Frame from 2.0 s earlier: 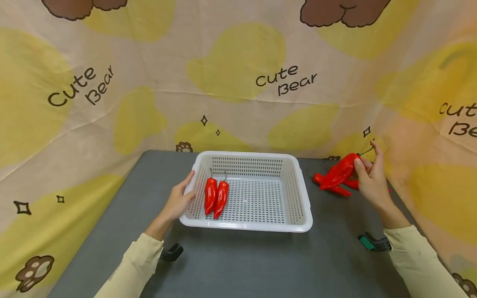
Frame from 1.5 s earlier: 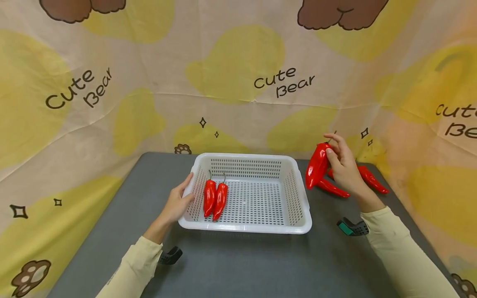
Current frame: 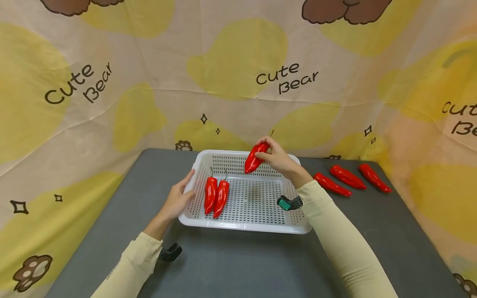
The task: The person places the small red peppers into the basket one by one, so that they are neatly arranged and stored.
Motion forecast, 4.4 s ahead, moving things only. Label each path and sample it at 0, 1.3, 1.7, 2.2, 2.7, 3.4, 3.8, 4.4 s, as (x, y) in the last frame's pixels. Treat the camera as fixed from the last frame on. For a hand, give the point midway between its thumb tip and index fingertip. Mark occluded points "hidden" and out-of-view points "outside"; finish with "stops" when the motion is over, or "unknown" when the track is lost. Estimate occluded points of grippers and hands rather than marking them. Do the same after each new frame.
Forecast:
small red pepper: (256, 157) (240, 187) (239, 191) (236, 198) stops
right hand: (253, 150) (236, 180) (234, 186) (231, 192) (228, 190) (237, 176) (255, 168) (284, 161)

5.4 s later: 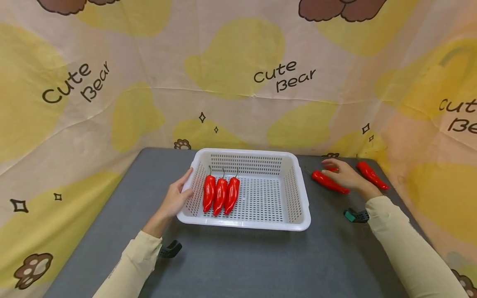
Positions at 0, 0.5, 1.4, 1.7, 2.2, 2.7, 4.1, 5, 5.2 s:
small red pepper: (329, 182) (327, 182) (323, 185) (325, 181) (329, 169) (321, 156) (262, 152) (248, 169) (247, 175)
right hand: (319, 168) (324, 177) (320, 176) (320, 173) (326, 161) (317, 146) (258, 144) (244, 160) (243, 166)

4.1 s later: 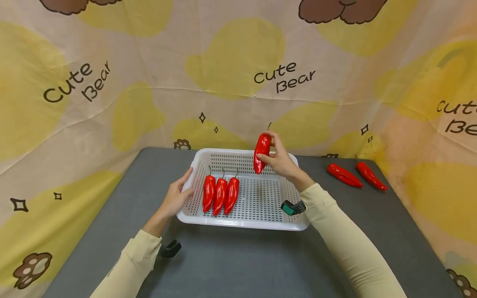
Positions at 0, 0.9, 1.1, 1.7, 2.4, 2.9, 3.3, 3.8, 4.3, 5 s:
small red pepper: (262, 152) (248, 169) (247, 175) (249, 186) (244, 195) stops
right hand: (258, 145) (244, 160) (243, 166) (241, 178) (241, 186) (241, 187) (245, 180) (276, 157) (305, 154) (329, 157)

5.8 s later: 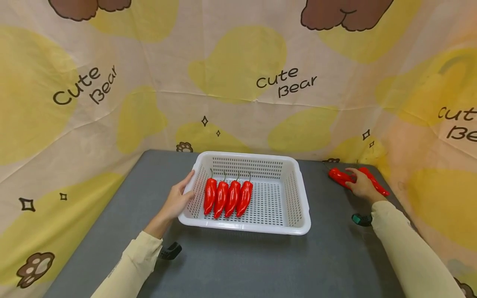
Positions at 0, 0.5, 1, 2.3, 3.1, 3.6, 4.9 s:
small red pepper: (343, 179) (342, 179) (325, 158) (260, 198) stops
right hand: (344, 177) (343, 173) (326, 149) (253, 193) (261, 175) (295, 153) (353, 161)

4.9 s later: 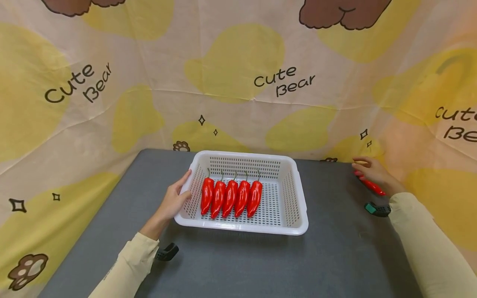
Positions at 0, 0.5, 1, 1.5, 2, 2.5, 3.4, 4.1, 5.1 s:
small red pepper: (370, 184) (370, 184) (370, 184) (367, 179) (364, 178) (362, 179) (359, 180) (336, 168) (273, 186)
right hand: (351, 161) (362, 164) (369, 165) (365, 171) (361, 177) unknown

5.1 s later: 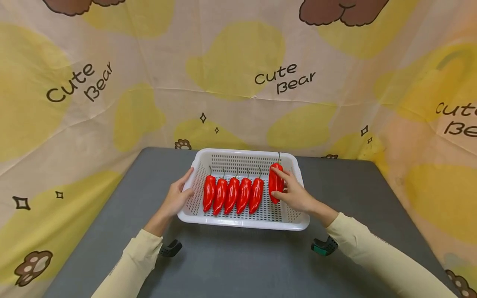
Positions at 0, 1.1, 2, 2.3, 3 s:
small red pepper: (276, 182) (271, 194) (269, 197) stops
right hand: (270, 180) (263, 194) (259, 196) stops

